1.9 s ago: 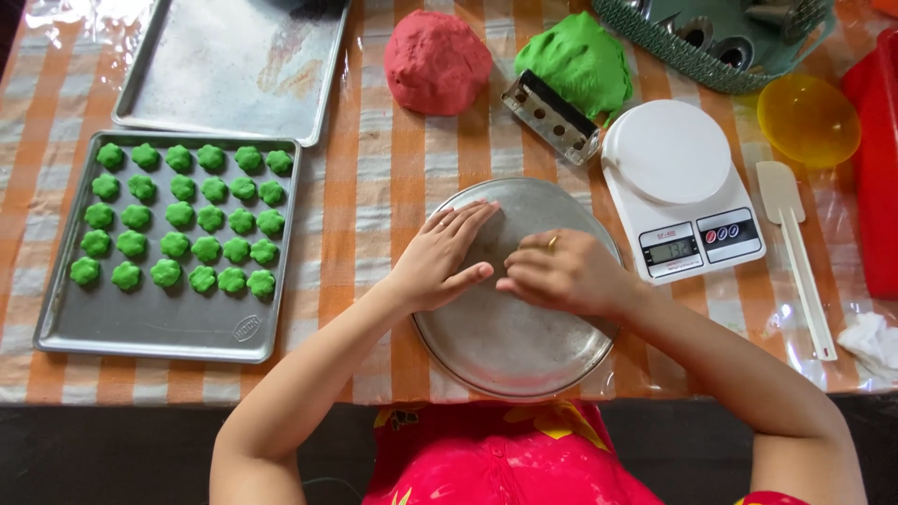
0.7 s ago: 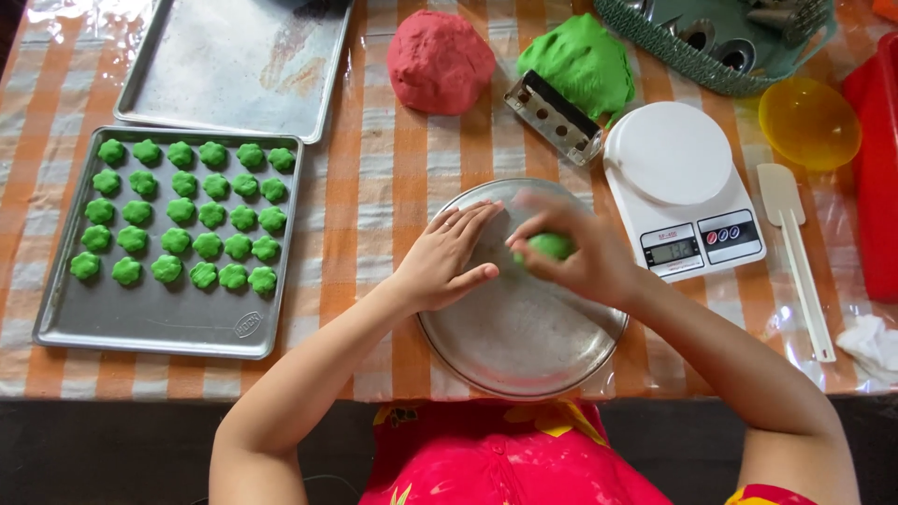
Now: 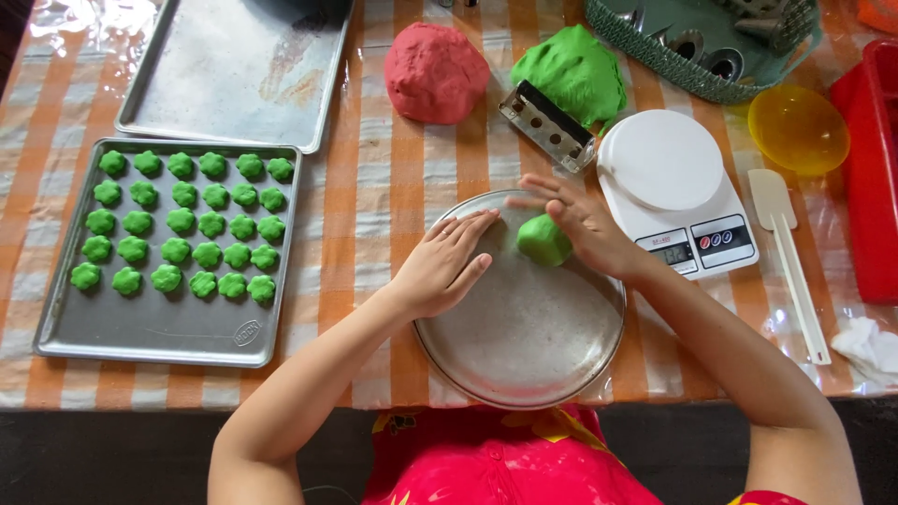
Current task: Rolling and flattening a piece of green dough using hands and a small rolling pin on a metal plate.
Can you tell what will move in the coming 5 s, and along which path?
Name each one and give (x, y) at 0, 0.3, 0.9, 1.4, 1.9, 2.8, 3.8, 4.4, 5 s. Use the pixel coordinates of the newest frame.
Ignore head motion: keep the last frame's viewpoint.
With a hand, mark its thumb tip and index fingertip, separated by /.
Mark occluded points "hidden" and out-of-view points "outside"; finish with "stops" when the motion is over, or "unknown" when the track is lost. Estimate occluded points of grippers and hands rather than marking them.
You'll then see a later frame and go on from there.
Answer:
small green dough ball: (543, 240) (540, 214) (513, 305) (515, 337) (492, 262) hidden (522, 276) (554, 245) (541, 287)
left hand: (489, 260)/(497, 215) (492, 260)/(498, 214) (491, 262)/(495, 213) (477, 256)/(496, 214) (452, 266)/(451, 189) (456, 243)/(457, 193) (458, 235)/(456, 190) stops
right hand: (550, 197)/(518, 177) (547, 225)/(554, 183) (518, 370)/(491, 312) (522, 383)/(510, 376) (449, 273)/(465, 224) (435, 308)/(450, 224) (464, 391)/(471, 285) (545, 241)/(524, 218) (517, 357)/(496, 312)

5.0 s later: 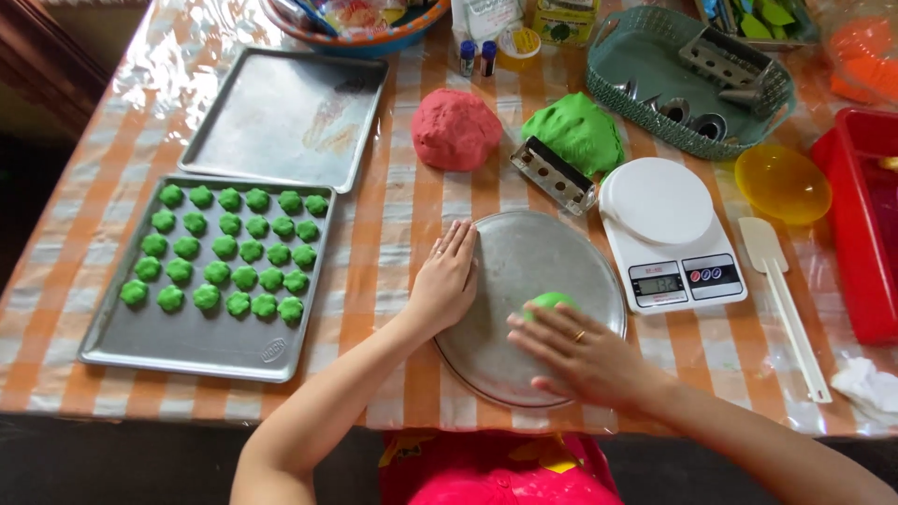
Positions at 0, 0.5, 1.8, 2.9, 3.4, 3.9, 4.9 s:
small green dough ball: (550, 313) (527, 277) (552, 316) (538, 317) (539, 310) (506, 310) (523, 304)
right hand: (527, 380)/(508, 335) (496, 308)/(487, 286) (530, 387)/(509, 346) (543, 405)/(540, 377) (588, 318)/(579, 284) (478, 323)/(483, 322) (523, 407)/(519, 379)

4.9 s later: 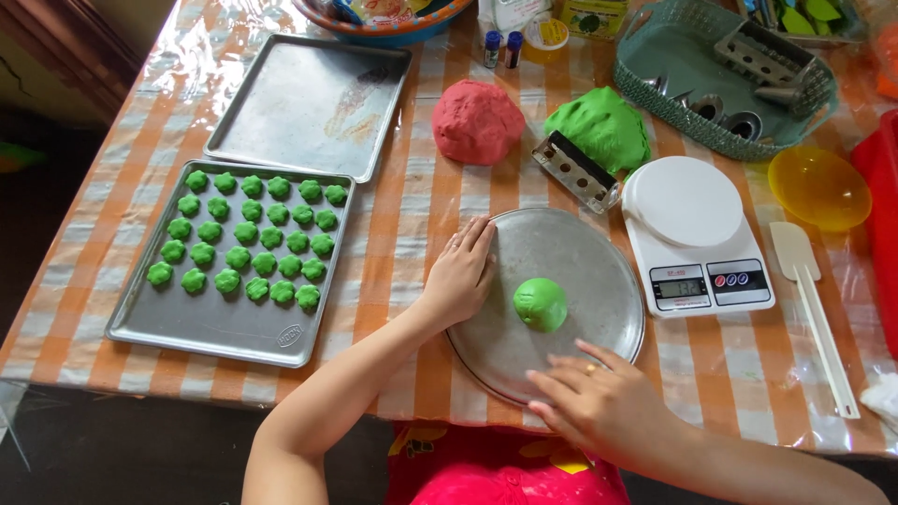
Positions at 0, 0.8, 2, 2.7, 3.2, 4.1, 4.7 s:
small green dough ball: (539, 303) (530, 287) (557, 326) (536, 316) (556, 271) (553, 291) (575, 314)
right hand: (534, 406)/(531, 377) (504, 294)/(506, 271) (561, 364)/(544, 352) (520, 354)/(511, 339) (548, 238)/(521, 239) (533, 276)/(516, 277) (574, 340)/(566, 302)

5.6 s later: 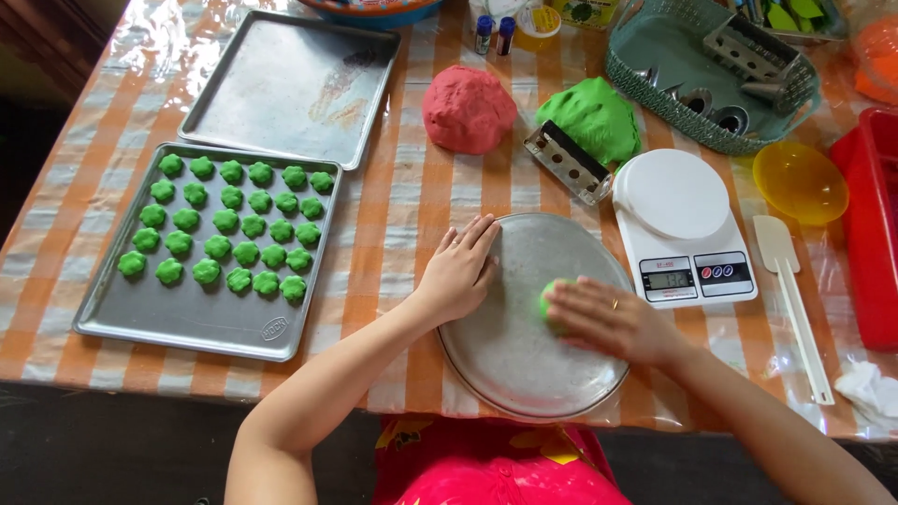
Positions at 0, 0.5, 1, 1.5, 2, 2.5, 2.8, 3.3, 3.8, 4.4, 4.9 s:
small green dough ball: (560, 303) (571, 300) (581, 297) (572, 286) (562, 274) (541, 271) stops
left hand: (492, 263)/(498, 228) (493, 264)/(498, 226) (494, 264)/(498, 227) (489, 258)/(493, 222) (489, 257)/(493, 221) (489, 257)/(494, 221) (486, 256)/(492, 221) (474, 245)/(478, 209) stops
right hand: (559, 338)/(547, 315) (498, 301)/(494, 296) (579, 327)/(582, 287) (502, 325)/(497, 313) (564, 270)/(539, 248) (529, 333)/(527, 247) (550, 346)/(575, 228) (556, 309)/(572, 224) outside (895, 274)/(897, 273) unknown

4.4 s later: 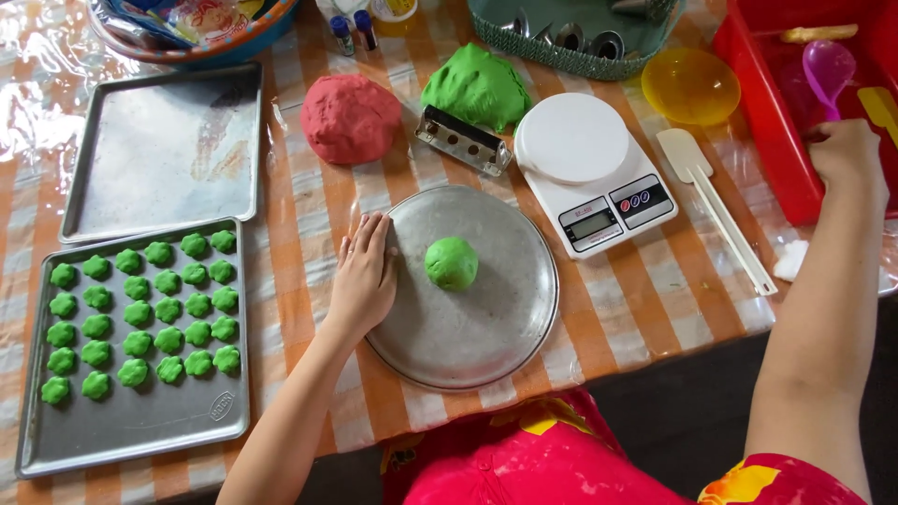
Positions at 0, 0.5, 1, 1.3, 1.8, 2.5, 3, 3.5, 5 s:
steel rolling pin: hidden hidden (736, 78) (502, 216) (466, 248) (461, 256) (455, 254) (456, 255) (461, 275)
left hand: (391, 251)/(386, 217) (392, 252)/(385, 218) (387, 253)/(378, 213) (444, 290)/(460, 257) (441, 264)/(396, 265) (418, 268)/(391, 275) (380, 255)/(383, 255) (371, 263)/(385, 265) (417, 298)/(392, 256)

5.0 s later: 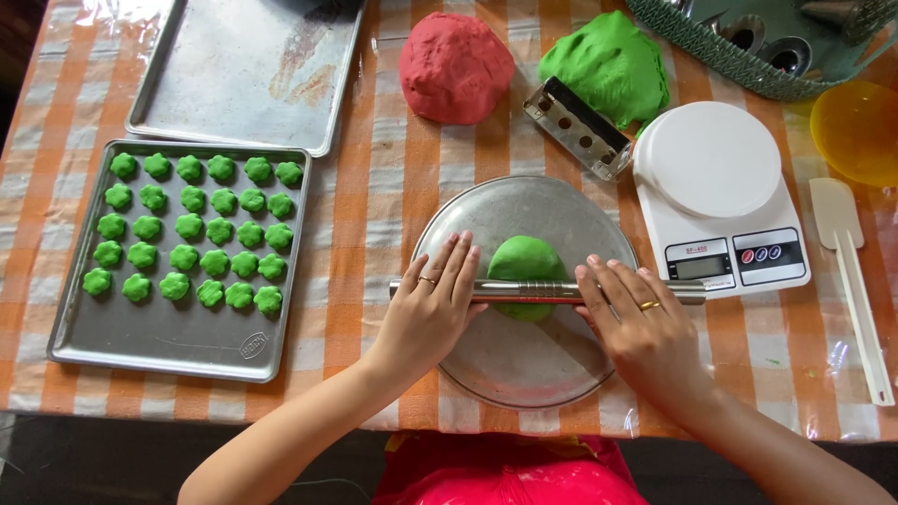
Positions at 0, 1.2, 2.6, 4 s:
steel rolling pin: (547, 292) (546, 312) (544, 330) (542, 308)
left hand: (488, 300)/(476, 249) (481, 345)/(485, 289) (469, 378)/(488, 331) (492, 336)/(469, 291)
right hand: (574, 305)/(576, 273) (602, 341)/(579, 313) (588, 382)/(583, 353) (578, 312)/(613, 321)

